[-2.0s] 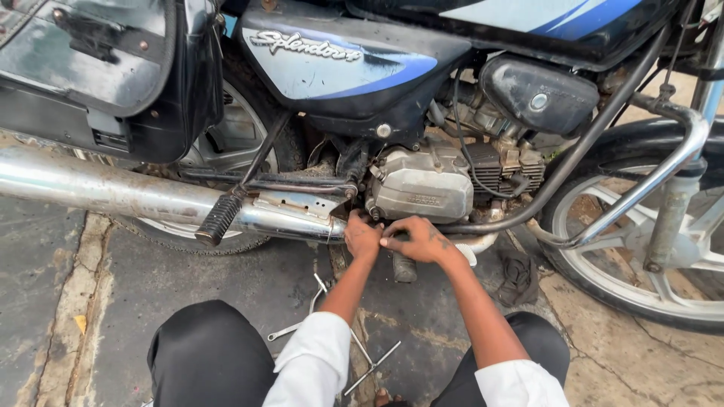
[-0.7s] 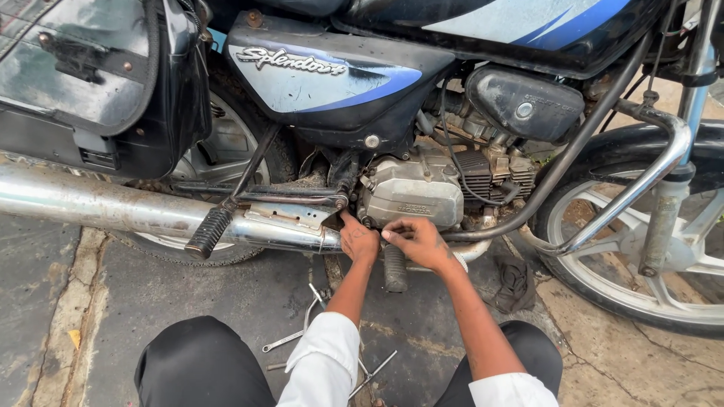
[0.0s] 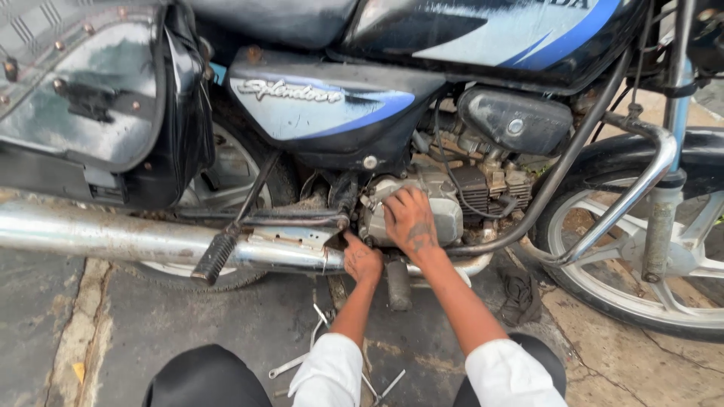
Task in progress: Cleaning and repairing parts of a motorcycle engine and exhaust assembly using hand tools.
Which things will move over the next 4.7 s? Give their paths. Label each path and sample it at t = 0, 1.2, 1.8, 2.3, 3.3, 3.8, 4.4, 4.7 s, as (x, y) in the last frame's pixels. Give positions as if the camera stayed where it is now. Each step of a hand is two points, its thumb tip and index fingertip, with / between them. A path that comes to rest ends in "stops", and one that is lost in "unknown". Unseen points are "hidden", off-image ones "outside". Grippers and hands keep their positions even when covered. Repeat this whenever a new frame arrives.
right hand: (387, 206)/(386, 200) (372, 196)/(377, 189) stops

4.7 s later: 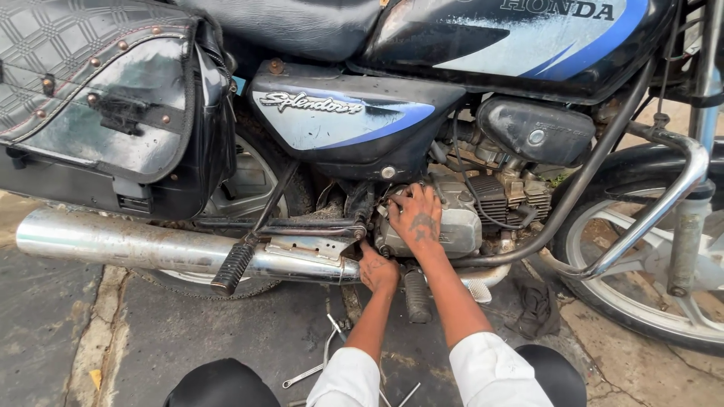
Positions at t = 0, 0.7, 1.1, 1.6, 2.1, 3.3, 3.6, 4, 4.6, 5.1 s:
dark grey cloth rag: (535, 306) (535, 306) (535, 306) (535, 306) (535, 306) (535, 306) (535, 306) (545, 304) (548, 365) hidden
small thin metal bolt: hidden hidden hidden hidden (326, 272) (333, 233) (329, 232) (318, 244) (347, 266) (380, 290)
left hand: (390, 262)/(363, 241) (392, 259)/(364, 241) (388, 262)/(371, 246) (347, 239)/(346, 234) (322, 268)/(326, 264) (325, 241)/(325, 230) (321, 240)/(322, 229) (313, 250)/(312, 241) (366, 283)/(369, 267) (370, 290)/(369, 276)
right hand: (392, 205)/(392, 199) (392, 203)/(394, 197) (391, 201)/(395, 198) (384, 215)/(393, 207) outside/(279, 402) (430, 316)/(434, 307) (467, 325)/(472, 307) (495, 336)/(498, 333) (531, 397)/(510, 402) (417, 405)/(413, 398)

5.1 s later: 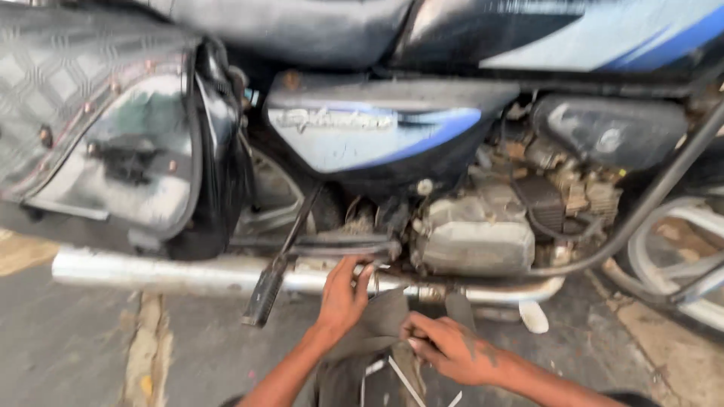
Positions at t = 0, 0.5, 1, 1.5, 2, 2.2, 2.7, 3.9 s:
dark grey cloth rag: (364, 348) (355, 374) (369, 348) (360, 350) (384, 335) (379, 343) (361, 366) (365, 366)
small thin metal bolt: (379, 268) (374, 274) (374, 290) (373, 295) (375, 296) (375, 296) (377, 296) (382, 301)
left hand: (370, 269)/(369, 258) (365, 274)/(366, 266) (376, 299)/(381, 291) (371, 302)/(375, 292) (393, 312)/(394, 304) (392, 313)/(381, 312) (370, 300)/(375, 284) (377, 301)/(385, 292)
right hand: (412, 348)/(409, 345) (410, 289)/(405, 279) (395, 287)/(391, 277) (388, 297)/(381, 295) (396, 288)/(391, 277) (403, 284)/(403, 283) (389, 302)/(383, 294) (388, 306)/(378, 302)

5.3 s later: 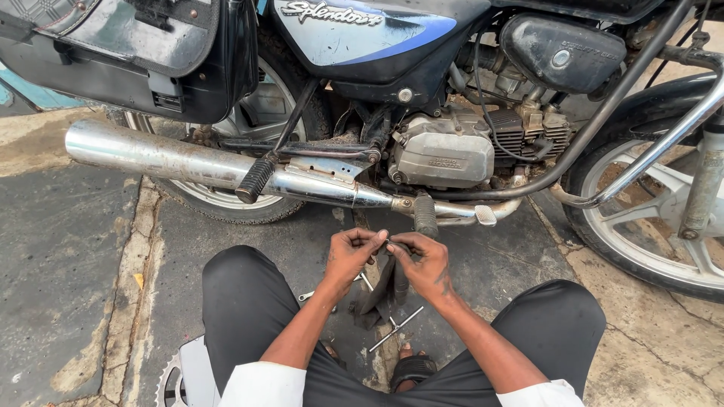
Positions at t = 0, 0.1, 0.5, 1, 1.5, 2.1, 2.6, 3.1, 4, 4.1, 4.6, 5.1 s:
dark grey cloth rag: (384, 289) (382, 290) (384, 291) (385, 284) (379, 293) (375, 290) (370, 287) (369, 286) (365, 273) (367, 272) (382, 270) (388, 272)
small thin metal bolt: (387, 240) (387, 240) (386, 239) (394, 231) (394, 245) (396, 242) (397, 244) (393, 246) (404, 228) (397, 232) (390, 246) (396, 235)
left hand: (384, 235)/(382, 242) (384, 236)/(382, 244) (384, 240)/(384, 236) (399, 249)/(393, 226) (399, 259)/(401, 248) (393, 248)/(396, 237) (389, 249)/(388, 241) (387, 247)/(384, 237) (361, 220)/(368, 231) (363, 220)/(365, 216) (371, 222)/(388, 219) (389, 243)/(384, 230)
right hand: (391, 248)/(393, 238) (389, 250)/(391, 241) (389, 248)/(388, 241) (400, 244)/(400, 237) (402, 254)/(401, 217) (399, 247)/(398, 231) (402, 252)/(403, 239) (397, 249)/(396, 253) (412, 235)/(412, 230) (407, 239)/(407, 233) (398, 247)/(398, 246) (408, 237)/(404, 248)

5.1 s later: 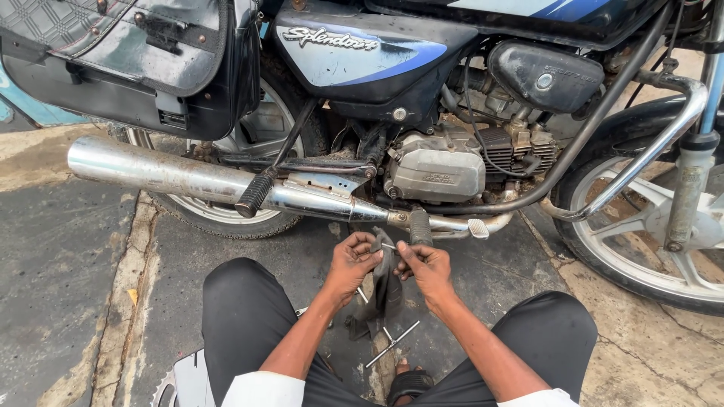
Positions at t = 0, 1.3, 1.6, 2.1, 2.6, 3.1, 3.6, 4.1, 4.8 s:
dark grey cloth rag: (382, 283) (369, 237) (328, 203) (365, 236) (361, 235) (359, 242) (362, 268) (365, 279) (366, 274)
small thin metal bolt: (390, 246) (408, 221) (397, 235) (376, 264) (371, 269) (346, 294) (394, 245) (389, 248) (392, 259)
left hand: (383, 254)/(378, 241) (336, 228)/(348, 226) (331, 227)/(340, 217) (364, 250)/(372, 240) (362, 249)/(368, 238) (341, 237)/(346, 237) (382, 248)/(390, 252) (382, 263)/(387, 258) (374, 261)/(377, 254)
right hand: (401, 247)/(398, 259) (416, 233)/(411, 238) (409, 242)/(408, 242) (379, 270)/(383, 259) (371, 276)/(376, 266) (353, 302)/(356, 294) (407, 251)/(402, 242) (403, 253)/(393, 266) (393, 267)/(389, 266)

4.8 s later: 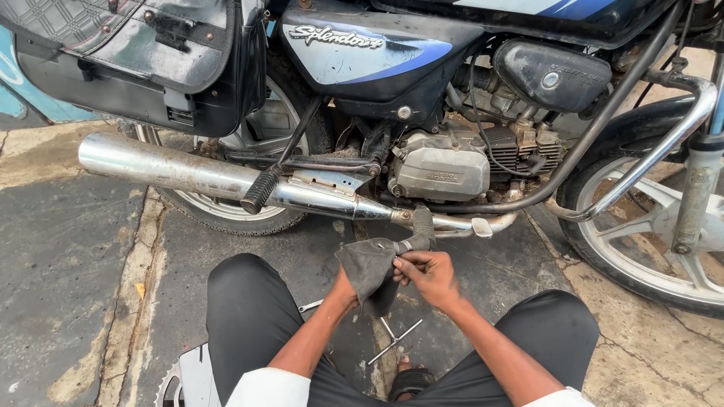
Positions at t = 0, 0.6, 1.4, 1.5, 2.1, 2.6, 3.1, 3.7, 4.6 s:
left hand: (379, 257)/(381, 250) (375, 253)/(382, 248) (385, 270)/(381, 254) (388, 266)/(385, 252) (382, 265)/(378, 254) (374, 257)/(365, 242) (392, 259)/(397, 246) (379, 271)/(380, 260) (381, 270)/(379, 258)
right hand: (398, 263)/(394, 262) (397, 262)/(396, 259) (414, 256)/(415, 242) (411, 258)/(412, 245) (410, 259)/(409, 250) (412, 254)/(411, 244) (411, 259)/(410, 246) (405, 265)/(405, 255) (403, 265)/(402, 256)

